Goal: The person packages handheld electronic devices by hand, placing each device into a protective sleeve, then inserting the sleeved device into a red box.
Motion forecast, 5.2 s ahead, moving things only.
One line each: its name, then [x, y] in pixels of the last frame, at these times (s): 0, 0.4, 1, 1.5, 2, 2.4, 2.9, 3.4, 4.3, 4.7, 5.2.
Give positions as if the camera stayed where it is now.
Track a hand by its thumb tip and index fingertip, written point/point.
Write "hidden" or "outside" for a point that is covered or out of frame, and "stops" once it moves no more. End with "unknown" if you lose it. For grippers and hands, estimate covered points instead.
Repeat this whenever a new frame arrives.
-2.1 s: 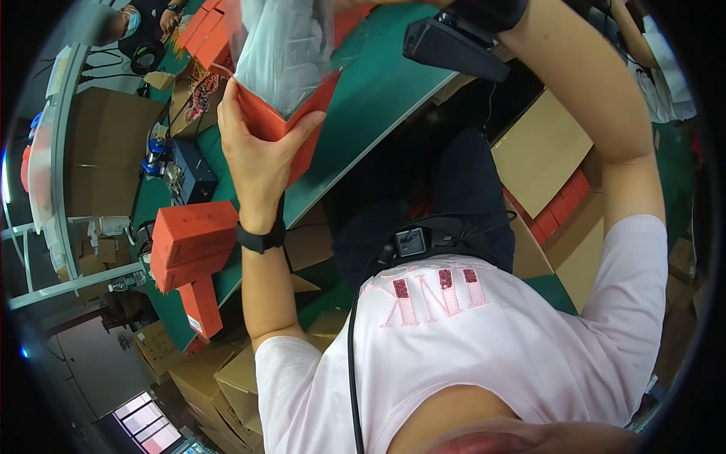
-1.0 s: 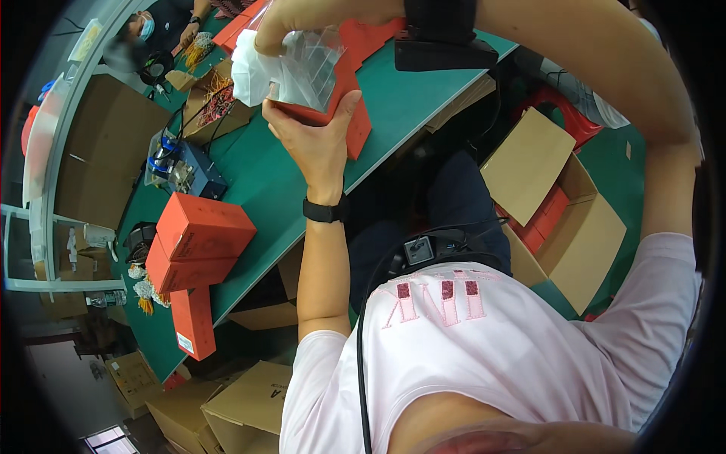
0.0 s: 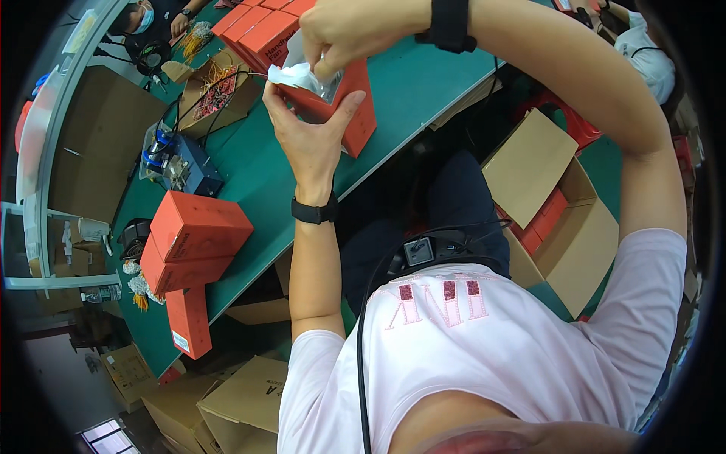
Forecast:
red product box: [340, 104] [346, 113] [340, 105] [350, 97] [333, 113] [329, 108] [326, 113] [413, 5] outside outside [386, 38]
white-sleeved fan in clear tray: [304, 77] [310, 76] [319, 74] [319, 74] hidden hidden hidden hidden hidden hidden hidden
left hand: [364, 95]/[283, 72] [365, 98]/[289, 63] [342, 100]/[273, 59] [328, 64]/[305, 39] [351, 118]/[306, 78] [360, 121]/[286, 72] [257, 98]/[266, 85] [388, 92]/[391, 97] outside/[402, 23] [435, 2]/[414, 18] [401, 263]/[389, 206]
right hand: [335, 62]/[340, 45] [299, 88]/[296, 77] [358, 58]/[354, 52] [366, 82]/[349, 71] [323, 92]/[307, 66] [330, 75]/[311, 57] [413, 107]/[370, 40] [405, 11]/outside outside outside [294, 7]/outside

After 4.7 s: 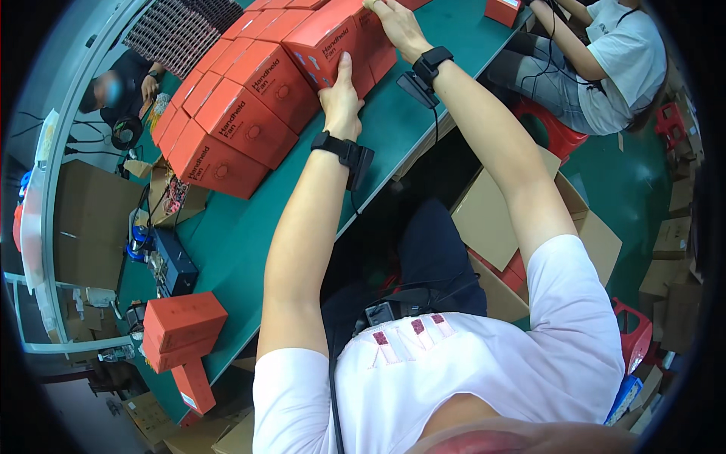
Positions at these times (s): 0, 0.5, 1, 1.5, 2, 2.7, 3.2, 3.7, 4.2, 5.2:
red product box: [331, 45] [252, 171] [188, 228] [188, 228] hidden hidden hidden hidden hidden hidden
red product box: [187, 319] [187, 319] [174, 315] [212, 253] [213, 258] [233, 254] [260, 271] [259, 275] [240, 270] [251, 254]
left hand: [349, 52]/[340, 69] [307, 363]/[286, 325] [210, 359]/[232, 327] [242, 263]/[174, 265] [254, 255]/[182, 265] [255, 284]/[211, 207] [303, 301]/[216, 236] [305, 308]/[222, 241] [268, 290]/[185, 245] [273, 279]/[204, 230]
right hand: [360, 6]/[368, 8] [152, 201]/[123, 103] [178, 324]/[149, 287] [301, 241]/[250, 198] [230, 288]/[216, 246] [228, 267]/[228, 225] [264, 280]/[266, 250] [272, 282]/[273, 249] [240, 239]/[240, 238] [279, 249]/[276, 240]

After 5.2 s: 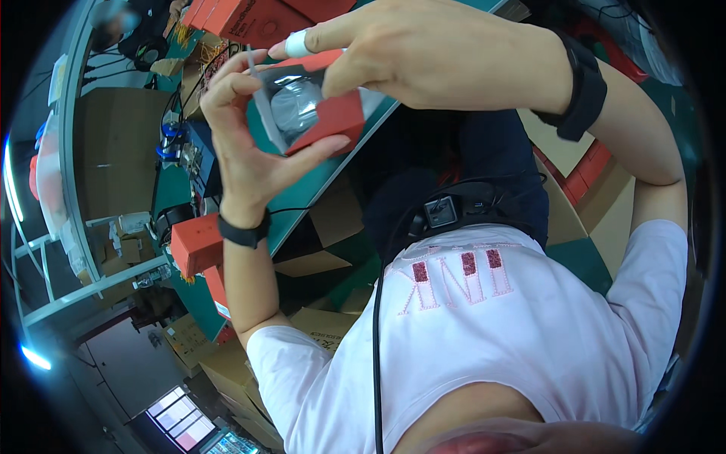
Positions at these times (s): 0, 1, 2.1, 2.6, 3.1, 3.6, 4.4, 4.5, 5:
red product box: [315, 104] [280, 129] [253, 159] [260, 139] stops
white protective sleeve: [295, 104] [333, 73] [311, 23] [333, 93] [340, 110] [351, 115] [349, 115] [348, 114] [346, 110]
clear plastic tray: hidden [345, 83] [335, 61] stops
left hand: [341, 144]/[252, 74] [304, 154]/[255, 108] [343, 111]/[292, 68] [282, 134]/[285, 108] [250, 181]/[271, 133] [280, 183]/[266, 146] [294, 171]/[255, 146] [294, 170]/[257, 145] [295, 162]/[258, 142]
right hand: [361, 84]/[356, 76] [381, 42]/[371, 40] outside outside [405, 94]/[414, 71] [429, 23]/[425, 43] [405, 54]/[428, 53] [406, 54]/[421, 52] [439, 1]/[436, 15]

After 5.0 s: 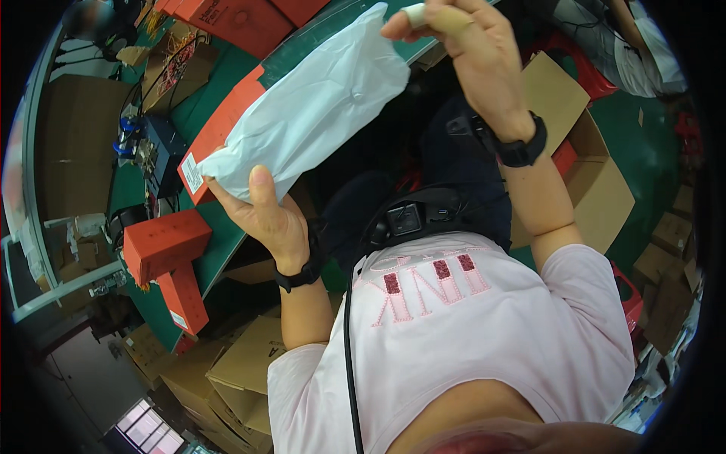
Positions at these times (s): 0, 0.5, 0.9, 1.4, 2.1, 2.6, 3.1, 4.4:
white protective sleeve: [309, 111] [311, 119] [304, 124] [307, 146] [262, 119] [252, 107] [254, 103] [328, 64]
grey handheld fan: hidden hidden hidden hidden [361, 128] [332, 127] [343, 122] hidden
left hand: [251, 166]/[212, 145] [248, 180]/[215, 151] [244, 174]/[208, 152] [245, 151]/[236, 106] [198, 125]/[229, 91] [190, 109]/[238, 65] [186, 99]/[239, 55] [368, 53]/[371, 42]
right hand: outside/[421, 12] [374, 21]/[377, 28] [408, 69]/[378, 72] [356, 147]/[341, 140] [339, 145]/[327, 107] [348, 145]/[338, 97] [357, 143]/[343, 77] [393, 99]/[413, 14]

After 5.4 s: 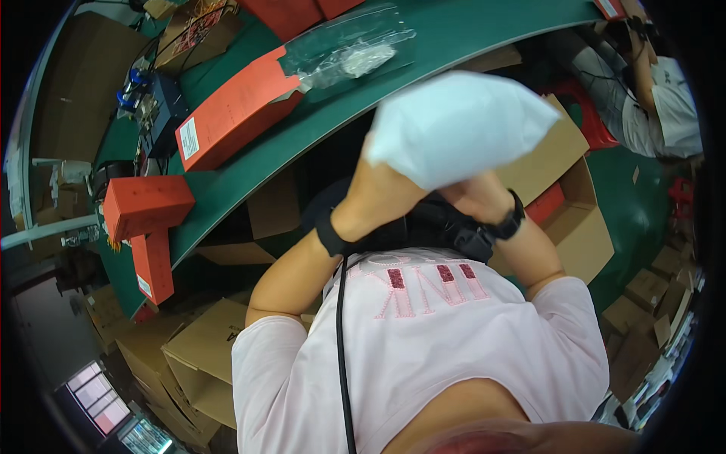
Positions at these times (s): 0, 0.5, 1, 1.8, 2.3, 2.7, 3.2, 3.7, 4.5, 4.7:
red product box: [238, 111] [238, 111] [185, 123] [247, 104] [236, 108] [241, 104] [247, 92] [233, 83] [236, 103] [237, 109]
white protective sleeve: [459, 127] [325, 29] [298, 51] [319, 59] [317, 58] [333, 49] [351, 33] [344, 51] [370, 67] [360, 82]
clear plastic tray: [349, 52] [349, 52] [327, 74] [343, 68] [331, 70] [338, 65] [343, 51] [331, 61] [361, 74] [357, 89]
left hand: [444, 161]/[439, 124] [309, 121]/[262, 56] [278, 95]/[253, 46] [282, 70]/[264, 35] [272, 72]/[256, 33] [286, 72]/[252, 29] [286, 114]/[280, 90] [252, 101]/[265, 91] [262, 104]/[261, 77] [268, 110]/[262, 76]
right hand: [437, 131]/[413, 126] [402, 40]/outside [335, 51]/[318, 12] [337, 32]/[367, 40] [346, 24]/[342, 32] [380, 28]/[350, 27] [393, 27]/[373, 28] [390, 39]/[368, 44] [413, 53]/[400, 49] [414, 56]/[398, 56]

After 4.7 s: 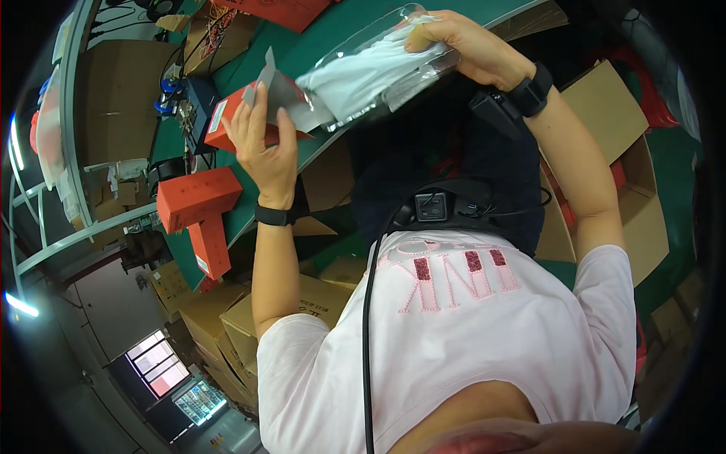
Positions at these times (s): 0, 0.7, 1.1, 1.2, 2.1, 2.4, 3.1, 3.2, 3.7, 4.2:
red product box: [252, 113] [245, 133] [243, 136] [245, 135] [241, 117] [238, 120] [235, 129] [230, 136] [240, 108] [261, 86]
white protective sleeve: [363, 70] [337, 113] [353, 112] [352, 121] [333, 76] [326, 65] [311, 90] [316, 102] [315, 138] [261, 71]
clear plastic tray: [374, 74] [352, 114] [363, 117] [362, 124] [347, 87] [338, 76] [317, 95] [321, 99] [312, 114] [246, 49]
left hand: [281, 109]/[267, 82] [310, 162]/[271, 130] [311, 157]/[263, 124] [313, 158]/[265, 123] [300, 125]/[270, 104] [298, 127]/[265, 97] [297, 137]/[268, 99] [304, 152]/[267, 119] [293, 129]/[242, 110] [313, 87]/[219, 56]
right hand: [411, 35]/[399, 37] [365, 70]/[368, 80] [383, 67]/[384, 75] [378, 71]/[381, 79] [361, 37]/[356, 50] [355, 29]/[350, 37] [323, 79]/[323, 72] [330, 90]/[331, 73] [353, 141]/[334, 103] [246, 28]/outside

